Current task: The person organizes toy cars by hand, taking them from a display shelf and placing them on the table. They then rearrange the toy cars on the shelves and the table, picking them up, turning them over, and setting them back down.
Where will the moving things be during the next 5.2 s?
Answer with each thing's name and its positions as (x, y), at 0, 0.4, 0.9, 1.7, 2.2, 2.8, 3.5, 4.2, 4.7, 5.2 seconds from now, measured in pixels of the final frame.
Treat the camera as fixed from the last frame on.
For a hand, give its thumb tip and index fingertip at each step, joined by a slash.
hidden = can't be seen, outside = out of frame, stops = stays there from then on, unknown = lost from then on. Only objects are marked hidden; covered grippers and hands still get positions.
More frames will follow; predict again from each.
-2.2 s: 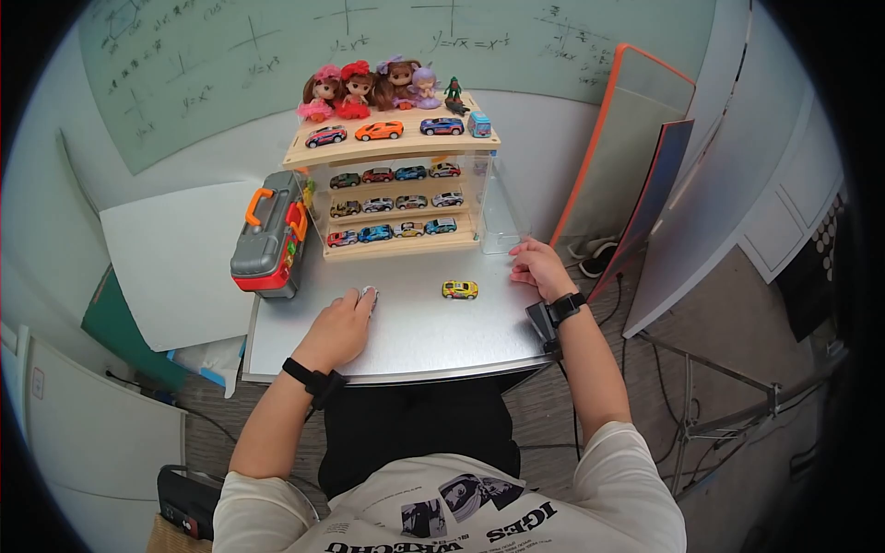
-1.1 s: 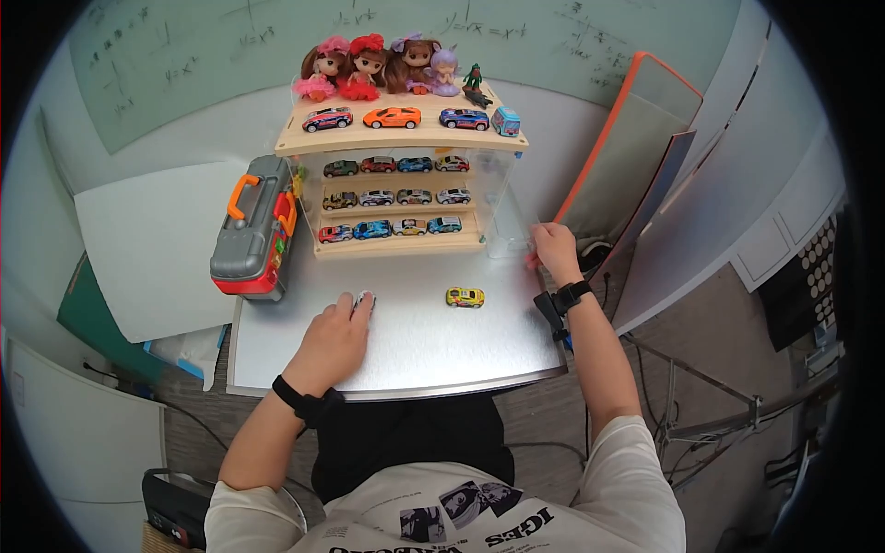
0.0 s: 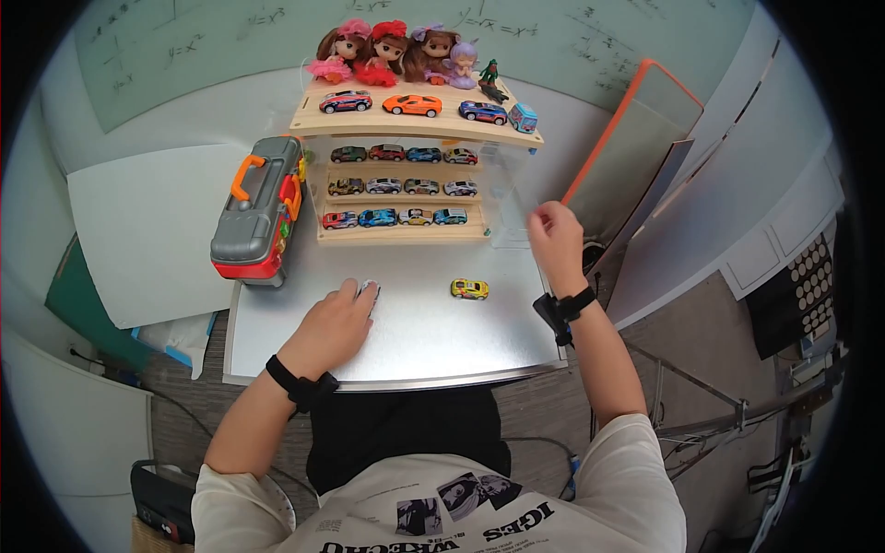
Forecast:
yellow toy car: (469, 289) (447, 273) (411, 254) (393, 257) stops
white and pink toy car: (369, 292) (377, 272) (382, 260) (369, 257) stops
small orange-gold toy car: hidden hidden hidden (355, 305) (338, 270) (344, 254) hidden hidden hidden hidden
light blue and white toy car: (449, 217) (449, 217) (449, 217) (449, 217) (449, 217) (449, 217) (450, 224) (427, 269) stops
tan and white toy car: (415, 217) (415, 217) (415, 217) (415, 217) (415, 217) (415, 217) (415, 217) (412, 214) (458, 263) (455, 248)
left hand: (365, 322)/(371, 289) (369, 297)/(377, 269) (373, 278)/(373, 268) (373, 272)/(365, 244) (346, 283)/(335, 258) (353, 265)/(343, 241) (365, 229)/(362, 221) (350, 230)/(350, 227) stops
right hand: (531, 220)/(535, 223) (449, 283)/(459, 273) (413, 258)/(426, 255) (406, 263)/(392, 255) (405, 244)/(405, 249) (406, 247)/(407, 254) (455, 228)/(455, 216) (416, 223)/(421, 211) (458, 271)/(480, 271) (451, 257)/(476, 259)

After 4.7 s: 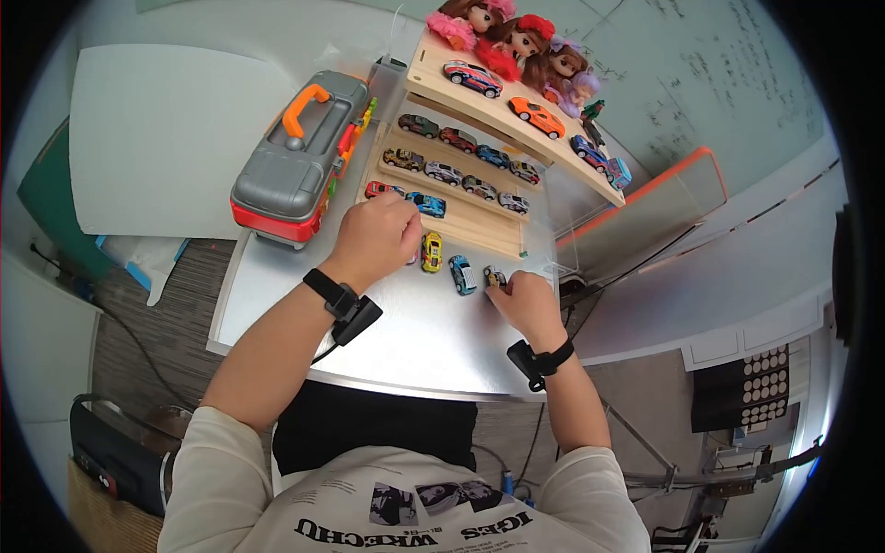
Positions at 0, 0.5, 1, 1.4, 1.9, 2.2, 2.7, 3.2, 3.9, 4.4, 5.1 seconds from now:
light blue and white toy car: (462, 275) (462, 275) (469, 265) (468, 256) (468, 259) (468, 261) (468, 261) (468, 261) (457, 252) stops
bright blue toy car: (427, 206) (427, 206) (427, 206) (427, 206) (422, 202) (494, 223) (517, 273) (516, 271) (520, 276) (520, 276) hidden
left hand: (413, 219)/(411, 219) (408, 215)/(408, 213) (411, 215)/(406, 217) (410, 214)/(406, 216) (404, 211)/(403, 207) (405, 211)/(403, 211) (405, 210)/(404, 206) (404, 210)/(403, 207) (404, 209)/(402, 208) (421, 255)/(419, 230) (405, 257)/(409, 241)
right hand: (494, 289)/(513, 294) (489, 270)/(509, 279) (466, 283)/(485, 287) (460, 268)/(484, 271) (431, 214)/(436, 204) (493, 235)/(508, 235) (518, 282)/(532, 287) (505, 275)/(519, 276) (453, 260)/(469, 269) (456, 262)/(474, 269) (493, 272)/(505, 278)

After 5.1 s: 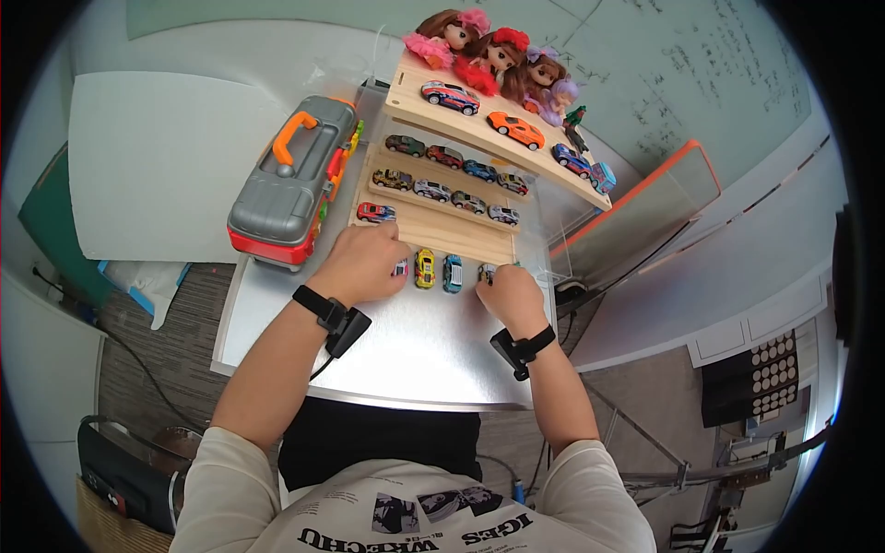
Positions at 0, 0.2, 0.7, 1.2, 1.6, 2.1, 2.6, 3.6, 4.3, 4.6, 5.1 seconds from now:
left hand: (397, 274)/(401, 258) (396, 276)/(401, 260) (396, 275)/(401, 259) (396, 275)/(401, 259) (397, 275)/(401, 259) (396, 275)/(400, 258) (397, 253)/(399, 242) (370, 217)/(381, 209) (390, 260)/(378, 234) (382, 268)/(356, 264) (380, 263)/(356, 259)
right hand: (486, 284)/(498, 289) (476, 283)/(489, 288) (474, 282)/(487, 287) (509, 292)/(524, 298) (499, 292)/(514, 296) (499, 291)/(516, 296) (449, 311)/(458, 310) (403, 331)/(413, 341) (413, 336)/(425, 347) stops

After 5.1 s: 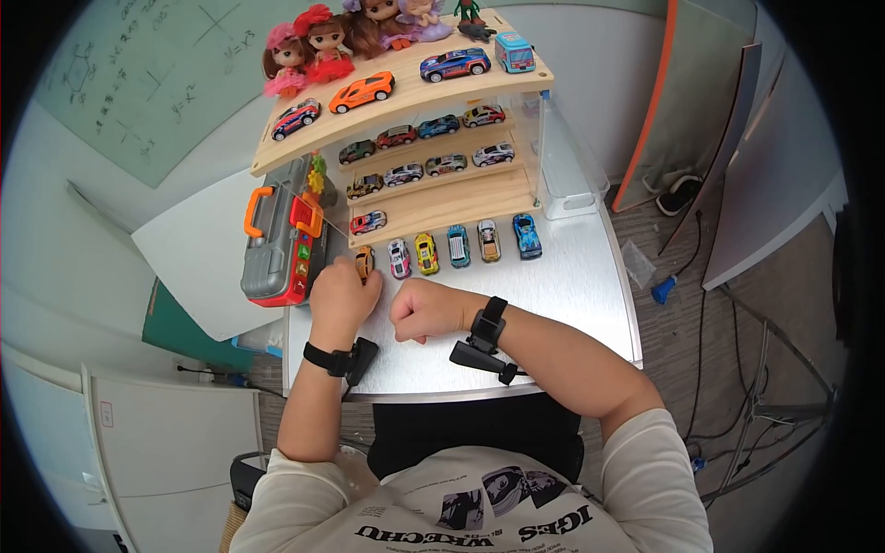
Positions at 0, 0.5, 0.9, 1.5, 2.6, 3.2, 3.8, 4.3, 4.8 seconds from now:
red and blue toy car: (368, 223) (368, 223) (368, 223) (371, 220) (363, 298) (364, 307) (366, 315) (358, 316) (358, 314)
left hand: (373, 271)/(352, 276) (409, 262)/(384, 268) (399, 265)/(377, 268) (373, 227)/(359, 223) (370, 304)/(351, 311) (338, 294)/(333, 298) (358, 323)/(357, 306) (367, 333)/(367, 315) (365, 328)/(361, 308)

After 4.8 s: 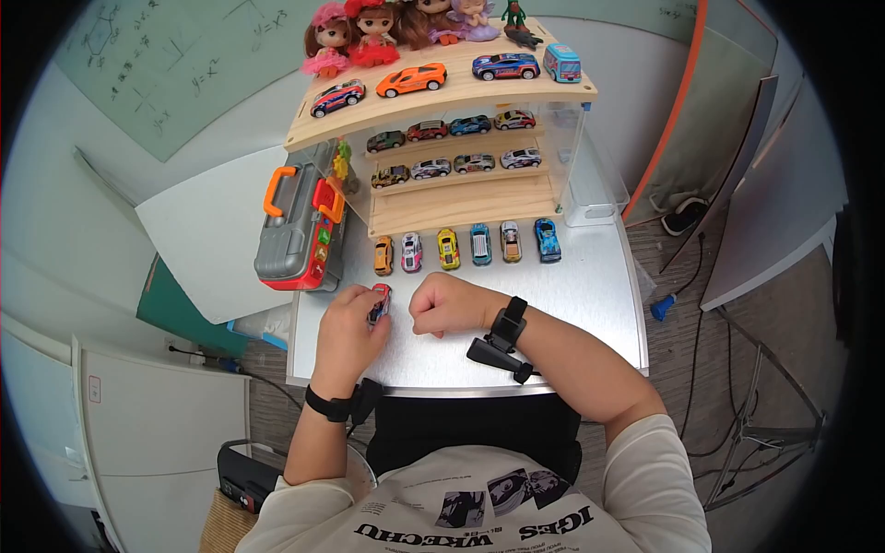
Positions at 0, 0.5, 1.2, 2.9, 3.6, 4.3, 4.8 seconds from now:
left hand: (383, 318)/(381, 297) (381, 312)/(371, 297) (380, 306)/(371, 287) (380, 313)/(387, 295) (380, 313)/(387, 294) (427, 276)/(439, 254) (446, 270)/(455, 254)
right hand: (415, 330)/(438, 332) (415, 330)/(437, 333) (414, 328)/(433, 334) (412, 330)/(434, 334) (414, 329)/(435, 333) (427, 334)/(447, 337) (432, 337)/(450, 341)

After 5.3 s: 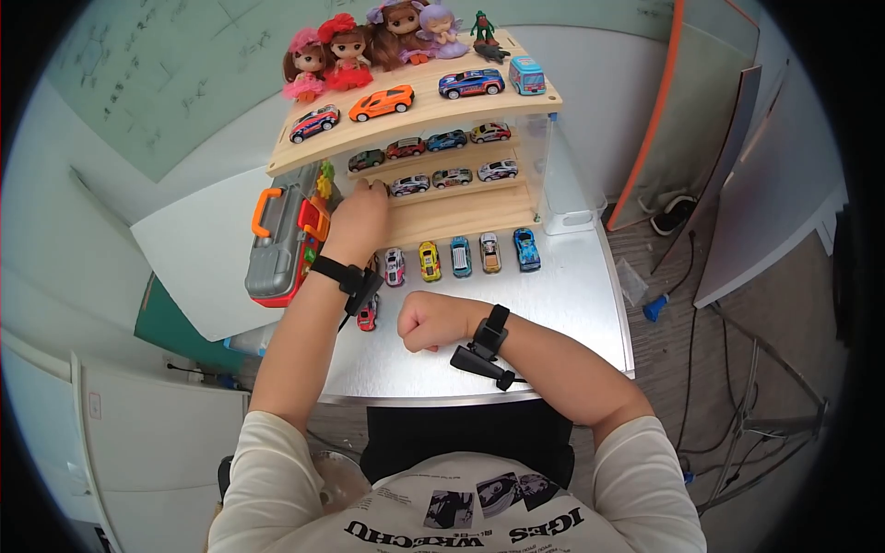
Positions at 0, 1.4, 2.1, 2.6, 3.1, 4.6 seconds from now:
olive and black toy car: (372, 185) (397, 304) (398, 301) (399, 308) stops
silver-white toy car: (411, 185) (411, 185) (411, 185) (411, 185) (411, 185) (392, 230)
left hand: (377, 206)/(375, 195) (402, 336)/(406, 317) (399, 329)/(403, 313) (385, 297)/(385, 274) (368, 229)/(370, 224) (336, 229)/(351, 223)
right hand: (413, 347)/(433, 345) (427, 315)/(446, 324) (426, 318)/(444, 325) (427, 319)/(447, 325) (427, 323)/(447, 326) (393, 242)/(401, 224)

